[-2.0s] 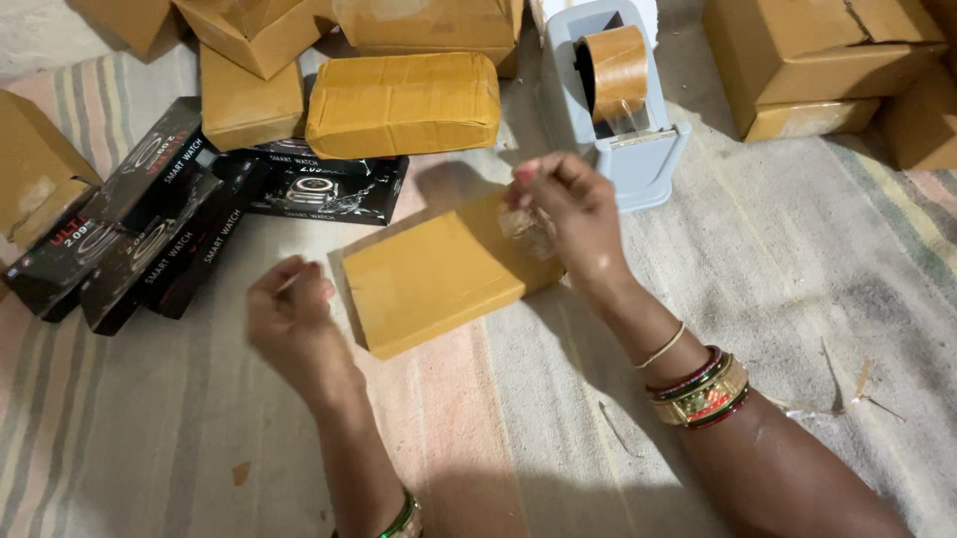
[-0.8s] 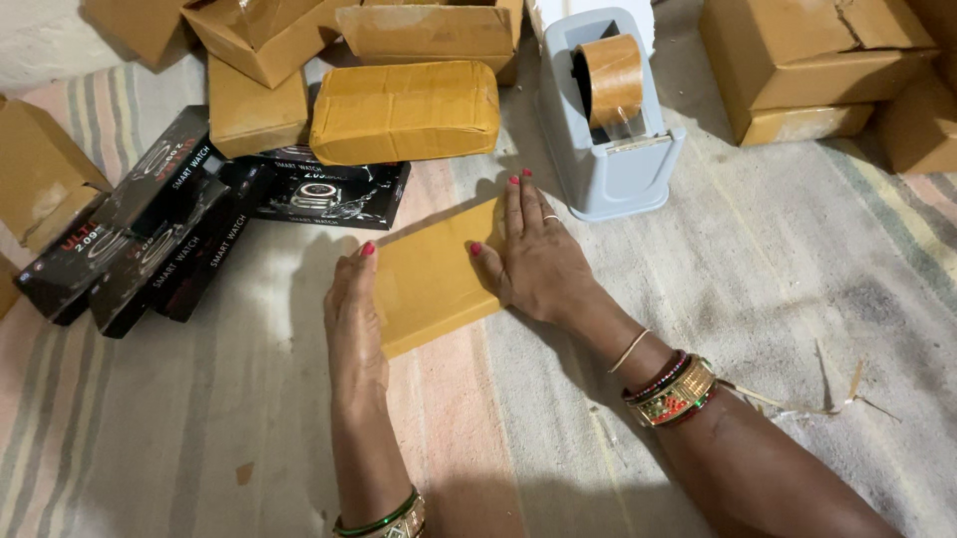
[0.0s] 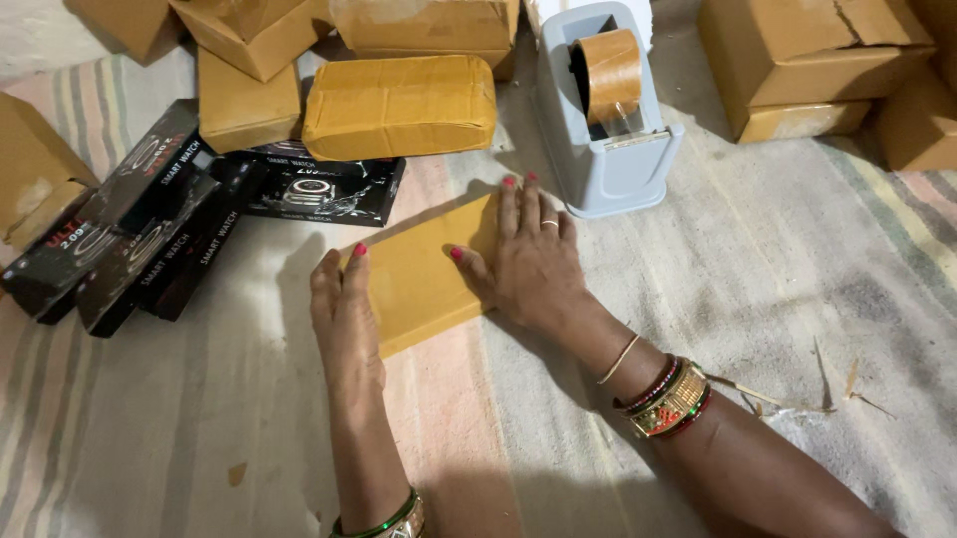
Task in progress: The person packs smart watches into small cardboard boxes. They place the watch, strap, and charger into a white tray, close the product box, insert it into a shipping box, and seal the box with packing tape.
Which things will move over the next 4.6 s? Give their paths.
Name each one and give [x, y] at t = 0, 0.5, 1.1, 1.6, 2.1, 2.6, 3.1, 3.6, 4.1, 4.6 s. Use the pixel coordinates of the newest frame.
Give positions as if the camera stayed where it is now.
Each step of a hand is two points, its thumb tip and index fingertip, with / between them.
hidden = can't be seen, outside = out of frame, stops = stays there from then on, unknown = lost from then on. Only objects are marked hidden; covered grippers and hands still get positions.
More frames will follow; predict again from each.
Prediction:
flat sealed cardboard box: [449, 271] [442, 263] [466, 283] [466, 283] outside [871, 6] stops
black smart watch box lid: [321, 190] [321, 190] [321, 190] [321, 190] [321, 190] [321, 190] [318, 188] [426, 254] [449, 278] [433, 266]
white plastic tray: hidden hidden hidden hidden hidden hidden hidden hidden [446, 303] [412, 313]
left hand: [361, 251]/[337, 250] [286, 284]/[293, 291] [361, 254]/[358, 250] [335, 257]/[332, 250] [335, 263]/[333, 252] [357, 243]/[370, 237] [361, 203]/[378, 219] [478, 320]/[475, 307] [406, 279]/[423, 259] [383, 269]/[414, 264]
right hand: [448, 252]/[502, 178] [550, 144]/[514, 159] [415, 307]/[402, 244] [490, 227]/[501, 211] outside [937, 76]/[835, 110] [817, 29]/[756, 73] [455, 280]/[460, 225] [446, 297]/[440, 233] [437, 269]/[423, 208]

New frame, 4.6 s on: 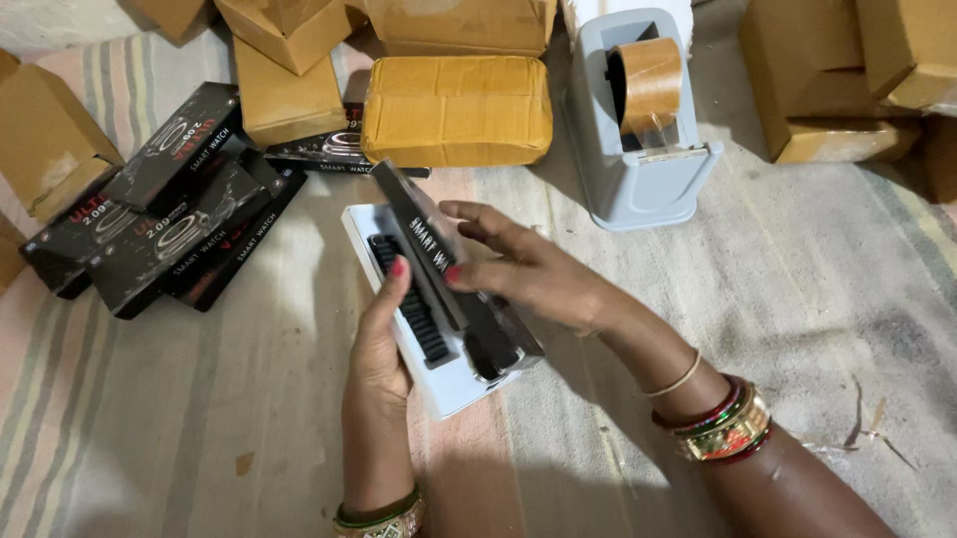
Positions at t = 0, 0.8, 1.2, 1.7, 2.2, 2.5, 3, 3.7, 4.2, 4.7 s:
black smart watch box lid: [456, 272] [556, 241] [549, 236] stops
white plastic tray: [426, 314] [311, 294] [344, 292] [314, 290] [340, 288] [359, 288] [359, 284] [315, 284] [364, 281] [410, 279]
smart watch body: hidden [466, 366] [466, 366] [463, 366] [495, 216] [481, 239] [439, 301] [408, 298] [445, 311] [443, 313]
long black ribbed strap: [410, 299] [497, 307] [497, 307] [497, 307] [497, 307] [497, 307] [497, 307] [492, 299] [481, 206] [375, 277]
black strap with buckle: hidden [466, 280] [466, 280] [466, 280] [466, 280] [466, 280] [466, 280] [466, 280] [466, 280] [465, 259]
left hand: [401, 268]/[430, 263] [289, 282]/[311, 225] [286, 285]/[323, 222] [268, 296]/[297, 219] [271, 301]/[317, 216] [293, 294]/[326, 215] [299, 295]/[331, 215] [252, 304]/[281, 215] [303, 289]/[351, 211] [333, 263]/[391, 225]
right hand: [458, 274]/[445, 208] [528, 279]/[526, 189] [480, 350]/[478, 324] [477, 394]/[468, 344] [514, 248]/[469, 201] [487, 237]/[463, 216] [446, 300]/[451, 273] [486, 285]/[506, 265] [507, 234]/[506, 215] [408, 300]/[412, 278]

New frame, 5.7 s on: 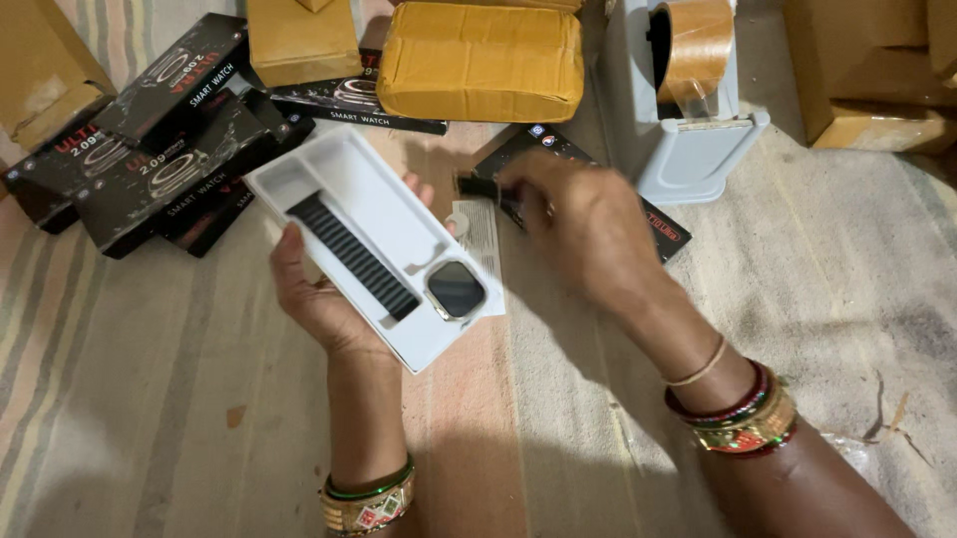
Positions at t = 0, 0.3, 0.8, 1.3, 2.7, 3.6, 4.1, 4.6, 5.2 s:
black smart watch box lid: [580, 211] [580, 211] [580, 211] [580, 211] [580, 211] [580, 211] [568, 211] [472, 217] [411, 231]
white plastic tray: [371, 245] [457, 271] [431, 260] [347, 251] [337, 249] [395, 249] [368, 251] [371, 246] [379, 268]
smart watch body: [455, 288] [497, 345] [476, 335] [429, 292] [425, 275] [445, 274] [457, 273] hidden hidden
long black ribbed strap: [354, 256] [430, 266] [399, 259] [325, 258] [319, 260] [338, 215] [343, 258] [351, 258] hidden
black strap with buckle: [490, 188] [479, 225] [404, 271] [339, 274] [336, 272] [350, 271] [358, 270] [368, 270] hidden
white charger cable: hidden hidden hidden [454, 225] [369, 211] hidden hidden hidden hidden
white paper leaflet: [481, 254] [481, 254] [481, 254] [481, 254] [473, 231] [387, 257] [396, 251] [403, 247] hidden
left hand: [294, 227]/[368, 159] [391, 205]/[437, 201] [356, 210]/[419, 188] [249, 230]/[334, 168] [237, 245]/[325, 170] [300, 223]/[357, 180] [274, 238]/[364, 175] [278, 236]/[326, 178] [303, 219]/[364, 173]
right hand: [526, 187]/[512, 171] [524, 179]/[488, 195] [501, 178]/[497, 130] [465, 315]/[451, 242] [471, 258]/[484, 242] [404, 302]/[389, 197] [527, 250]/[544, 135] [472, 258]/[489, 171] [415, 291]/[441, 190]

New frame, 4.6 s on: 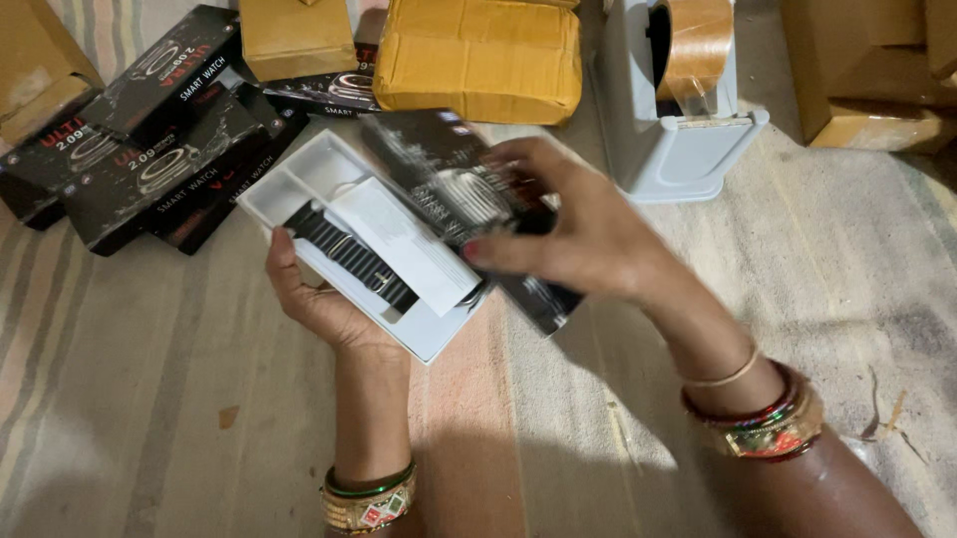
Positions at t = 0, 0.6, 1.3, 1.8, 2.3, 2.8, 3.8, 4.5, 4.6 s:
black smart watch box lid: [476, 217] [412, 230] [417, 243] [507, 208] [752, 0] [832, 8] [811, 9] outside outside
white plastic tray: [371, 245] [379, 268] hidden hidden hidden hidden hidden hidden hidden
yellow tape-wrapped parcel: [478, 60] [478, 60] [478, 60] [478, 60] [478, 61] [469, 96] hidden outside outside
cardboard shipping box with flaps: hidden hidden hidden outside outside outside outside [532, 280] [511, 305]
left hand: [276, 234]/[325, 175] [302, 217]/[364, 170] [330, 212]/[374, 182] [397, 204]/[443, 190] [469, 108]/[485, 38] [375, 80]/[388, 91] outside [417, 341]/[448, 316] [434, 349]/[438, 328]
right hand: [475, 259]/[492, 170] [416, 292]/[443, 189] [415, 319]/[439, 195] [538, 175]/[539, 177] [805, 8]/[784, 20] [883, 11]/outside [862, 22]/[820, 11] outside outside

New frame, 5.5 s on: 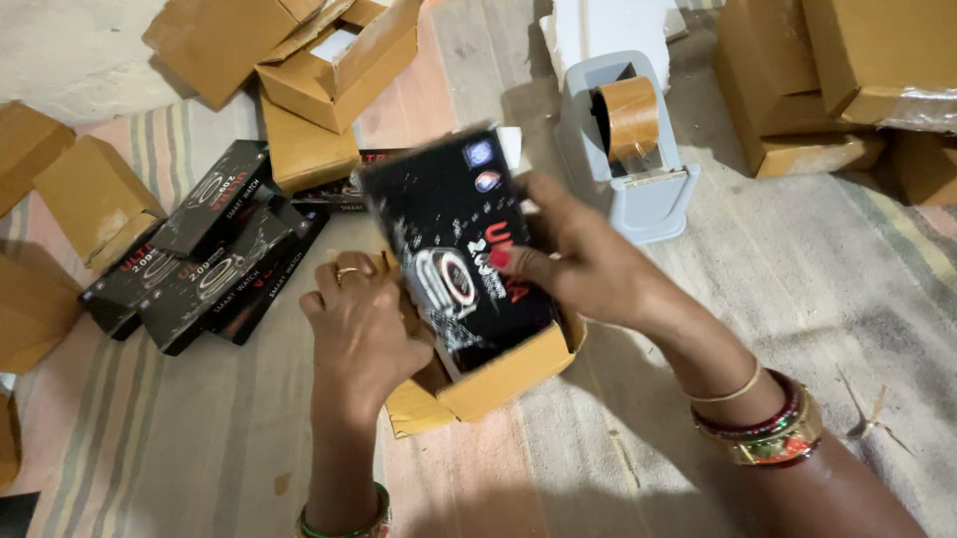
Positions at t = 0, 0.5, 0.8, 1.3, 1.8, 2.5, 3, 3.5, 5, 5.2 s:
black smart watch box lid: [461, 251] [448, 259] [449, 282] [475, 303] [480, 313] [479, 319] [478, 317] [482, 321] hidden hidden
cardboard shipping box with flaps: [478, 341] [467, 346] [470, 342] [474, 320] [477, 322] [479, 328] [481, 328] [474, 331] [465, 307] [462, 280]
left hand: [425, 327]/[398, 269] [412, 309]/[401, 264] [394, 282]/[396, 257] [415, 269]/[396, 236] [441, 301]/[412, 251] [418, 301]/[416, 269] [436, 300]/[416, 281] [481, 401]/[438, 277] [431, 307]/[404, 257] [475, 336]/[417, 252]
right hand: [496, 257]/[489, 198] [482, 262]/[482, 230] [484, 279]/[475, 191] [513, 330]/[472, 292] [503, 342]/[485, 285] [503, 339]/[497, 307] [506, 270]/[499, 215] [528, 360]/[489, 235] [545, 369]/[472, 264] [541, 319]/[478, 238]

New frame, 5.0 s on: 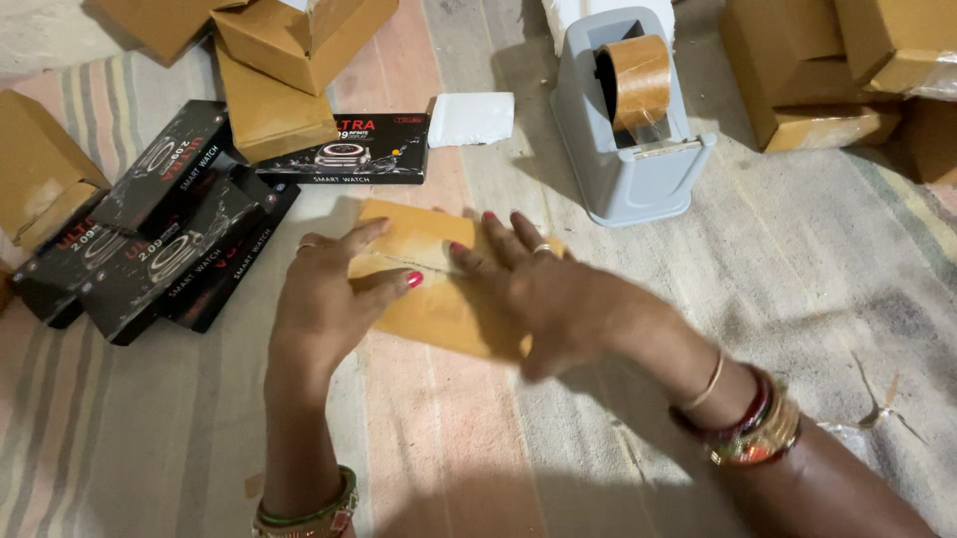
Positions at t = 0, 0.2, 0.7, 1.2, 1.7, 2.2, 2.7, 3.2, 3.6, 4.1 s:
cardboard shipping box with flaps: [453, 284] [449, 253] [451, 250] [450, 260] [444, 246] [446, 246] [450, 246] [450, 242] [440, 255] [431, 248]
strip of clear packing tape: hidden hidden hidden hidden [643, 111] [674, 109] [658, 151] [674, 186] [439, 229] [437, 230]
left hand: [413, 284]/[381, 227] [462, 316]/[396, 222] [464, 333]/[446, 224] [440, 296]/[440, 226] [453, 291]/[436, 219] [454, 286]/[439, 219] [455, 284]/[442, 218] [462, 292]/[406, 209] [400, 267]/[351, 167] [397, 270]/[371, 182]
right hand: [540, 351]/[459, 235] [534, 297]/[466, 206] [521, 304]/[474, 203] [645, 181]/[705, 133] [644, 126]/[662, 131] [714, 124]/[706, 103] [673, 173]/[671, 175] [680, 185]/[691, 184] [474, 221]/[484, 214] [455, 229]/[470, 162]

